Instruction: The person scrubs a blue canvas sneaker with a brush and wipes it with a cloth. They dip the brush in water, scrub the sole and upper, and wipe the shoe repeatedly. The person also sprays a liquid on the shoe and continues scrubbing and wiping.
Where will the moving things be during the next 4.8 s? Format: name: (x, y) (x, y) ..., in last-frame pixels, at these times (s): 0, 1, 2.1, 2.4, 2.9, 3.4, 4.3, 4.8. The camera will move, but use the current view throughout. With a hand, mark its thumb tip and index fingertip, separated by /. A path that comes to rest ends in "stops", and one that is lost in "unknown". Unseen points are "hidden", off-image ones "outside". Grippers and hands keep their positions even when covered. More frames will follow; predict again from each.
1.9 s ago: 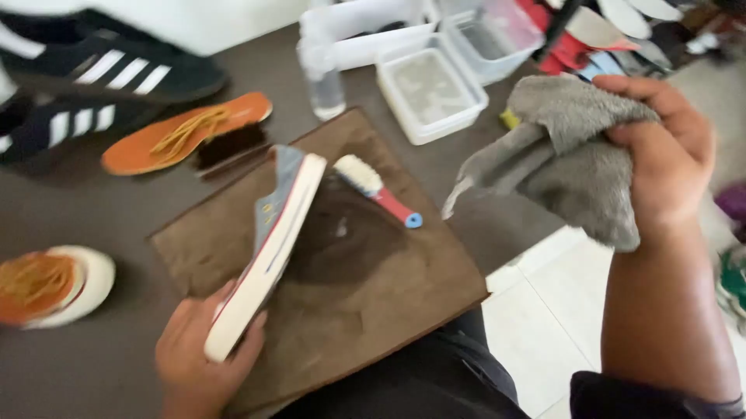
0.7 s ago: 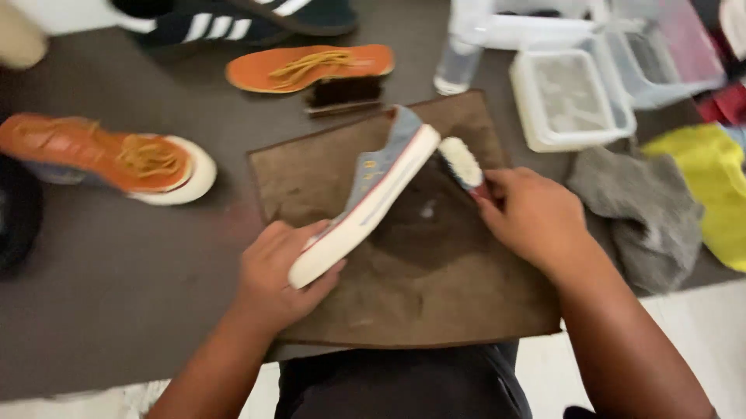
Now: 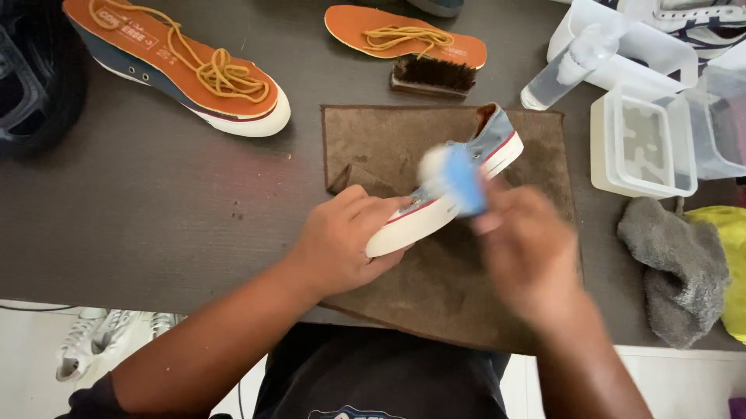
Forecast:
blue canvas sneaker with white sole: (441, 191) (467, 183) (470, 181) (474, 181) (476, 184) (468, 179) stops
blue and red scrub brush: (462, 189) (469, 234) (407, 243) (430, 220) (435, 257) (437, 215) (454, 238) (409, 231)
left hand: (408, 241)/(406, 202) (415, 242)/(418, 212) (411, 252)/(413, 210) (417, 242)/(410, 222) (422, 261)/(408, 222) (417, 243)/(396, 233) (410, 244)/(414, 215) (413, 249)/(402, 230)
right hand: (486, 221)/(486, 233) (479, 254)/(482, 221) (420, 266)/(418, 236) (444, 247)/(438, 223) (445, 281)/(447, 249) (447, 243)/(451, 212) (462, 258)/(470, 225) (424, 259)/(423, 230)

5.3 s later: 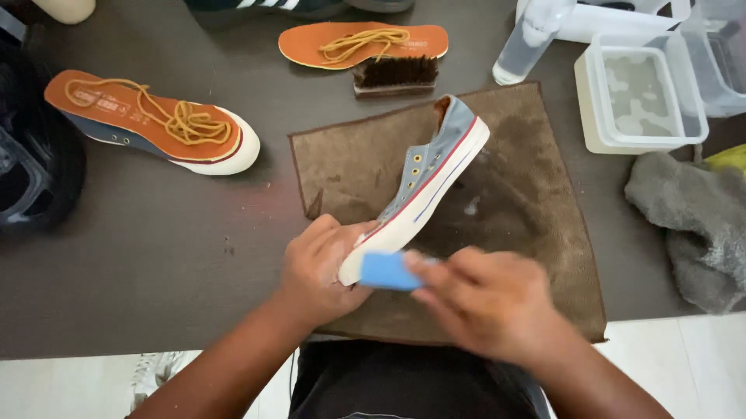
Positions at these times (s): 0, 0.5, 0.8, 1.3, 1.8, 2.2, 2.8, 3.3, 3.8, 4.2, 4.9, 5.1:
blue and red scrub brush: (399, 272) (395, 222) (427, 210) (372, 282) (420, 218) (391, 239) (420, 231) (354, 280) (426, 229) (389, 242) (569, 176) (553, 158)
left hand: (383, 268)/(376, 227) (379, 256)/(363, 231) (383, 259)/(376, 229) (377, 274)/(372, 230) (378, 255)/(374, 225) (377, 255)/(359, 245) (376, 254)/(370, 225) (373, 270)/(373, 229) (375, 259)/(370, 228) (373, 259)/(366, 229) (381, 249)/(374, 226) (384, 251)/(376, 226)
right hand: (419, 291)/(411, 258) (415, 247)/(413, 213) (447, 234)/(450, 202) (393, 303)/(385, 272) (436, 242)/(434, 209) (412, 263)/(404, 234) (434, 251)/(433, 221) (374, 300)/(364, 271) (444, 249)/(441, 217) (402, 277)/(397, 245) (584, 207)/(595, 174) (584, 193)/(569, 167)

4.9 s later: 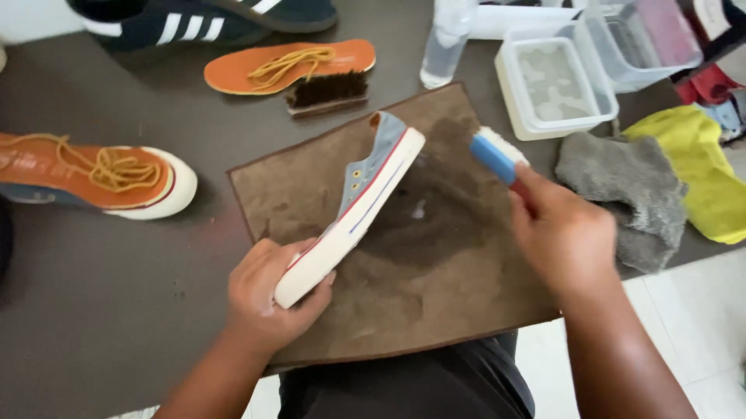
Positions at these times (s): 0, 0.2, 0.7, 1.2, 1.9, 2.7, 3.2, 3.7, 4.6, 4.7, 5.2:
blue canvas sneaker with white sole: (353, 209) (360, 208) (360, 205) (372, 190) (391, 167) (376, 172) (349, 207) (370, 173) (367, 212) (367, 209) (360, 196)
blue and red scrub brush: (506, 165) (489, 151) (480, 174) (483, 180) stops
grey fluffy cloth: (627, 192) (627, 192) (627, 192) (596, 173) (368, 248) (319, 257) (412, 196) (334, 248) (715, 215) (729, 201) (642, 168)
right hand: (519, 194)/(523, 162) (515, 182)/(498, 160) (510, 197)/(513, 183) (605, 206)/(627, 156) (409, 312)/(415, 274) (372, 283)/(336, 268) (453, 208)/(418, 196) (365, 275)/(339, 265) outside outside (594, 206)/(605, 176)

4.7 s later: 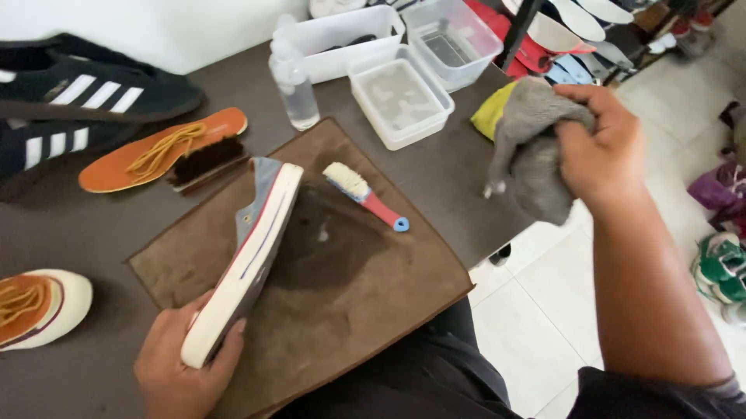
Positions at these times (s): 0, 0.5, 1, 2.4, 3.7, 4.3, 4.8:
blue canvas sneaker with white sole: (248, 256) (243, 246) (283, 207) (302, 251) (250, 238) (255, 237) (255, 226)
blue and red scrub brush: (365, 197) (365, 197) (365, 197) (365, 197) (417, 76) (401, 72) (395, 83)
grey fluffy cloth: (536, 149) (466, 145) (463, 160) stops
left hand: (236, 318)/(216, 298) (220, 322)/(198, 286) (233, 297)/(208, 270) (305, 274)/(297, 254) (334, 302)/(304, 298) (334, 302)/(313, 293) (329, 291)/(303, 285)
right hand: (564, 127)/(551, 95) (448, 186)/(448, 159) (348, 228)/(355, 137) (341, 289)/(352, 212) (435, 102)/(435, 92) (419, 91)/(415, 61) (415, 92)/(410, 68)

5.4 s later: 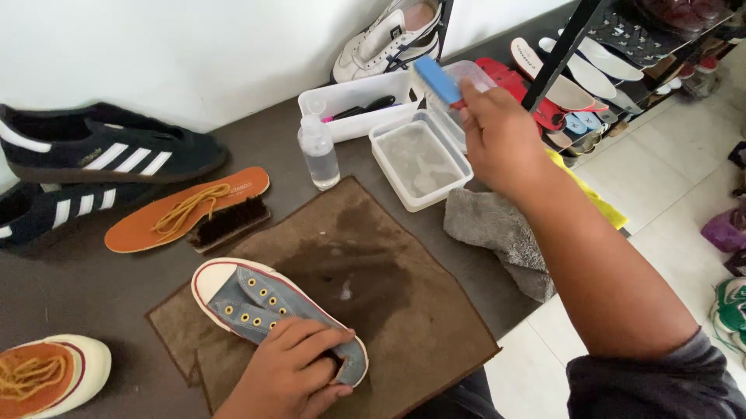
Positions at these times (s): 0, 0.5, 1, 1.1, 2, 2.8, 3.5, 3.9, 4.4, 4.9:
blue canvas sneaker with white sole: (276, 312) (270, 317) (271, 316) (269, 316) (270, 317) (268, 319) stops
blue and red scrub brush: (444, 88) (453, 98) (463, 106) (443, 131) (469, 115) (445, 139) (440, 140) (464, 121) (437, 152) (483, 114)
right hand: (467, 116)/(465, 83) (479, 131)/(473, 98) (480, 149)/(473, 124) (476, 164)/(459, 146) (482, 159)/(483, 132) (473, 169)/(464, 143) (469, 167)/(461, 145) (490, 156)/(483, 148) (481, 165)/(468, 155) (488, 162)/(486, 142)

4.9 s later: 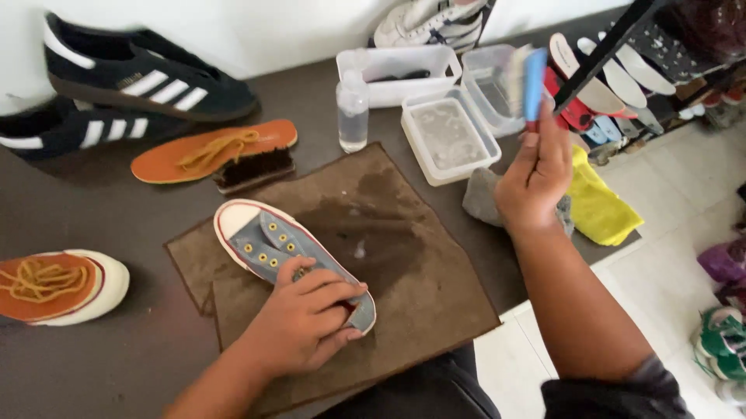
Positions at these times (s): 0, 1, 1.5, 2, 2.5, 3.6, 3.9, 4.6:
blue canvas sneaker with white sole: (291, 258) (303, 256) (293, 253) (299, 250) (307, 247) (314, 238) (311, 240) (306, 238)
blue and red scrub brush: (530, 91) (481, 144) (369, 299) (391, 267) (385, 280) (384, 283) (375, 286) (385, 274)
left hand: (362, 329)/(338, 330) (318, 247)/(292, 252) (356, 260)/(331, 259) (362, 264)/(339, 264) (358, 275)/(334, 272) (362, 263)/(337, 268) (366, 256)/(343, 260) (358, 261)/(335, 266)
right hand: (524, 143)/(525, 122) (504, 157)/(488, 163) (389, 252)/(402, 254) (399, 234)/(412, 237) (394, 227)/(403, 232) (395, 243)/(407, 247) (393, 250)/(408, 260) (398, 237)/(409, 247)

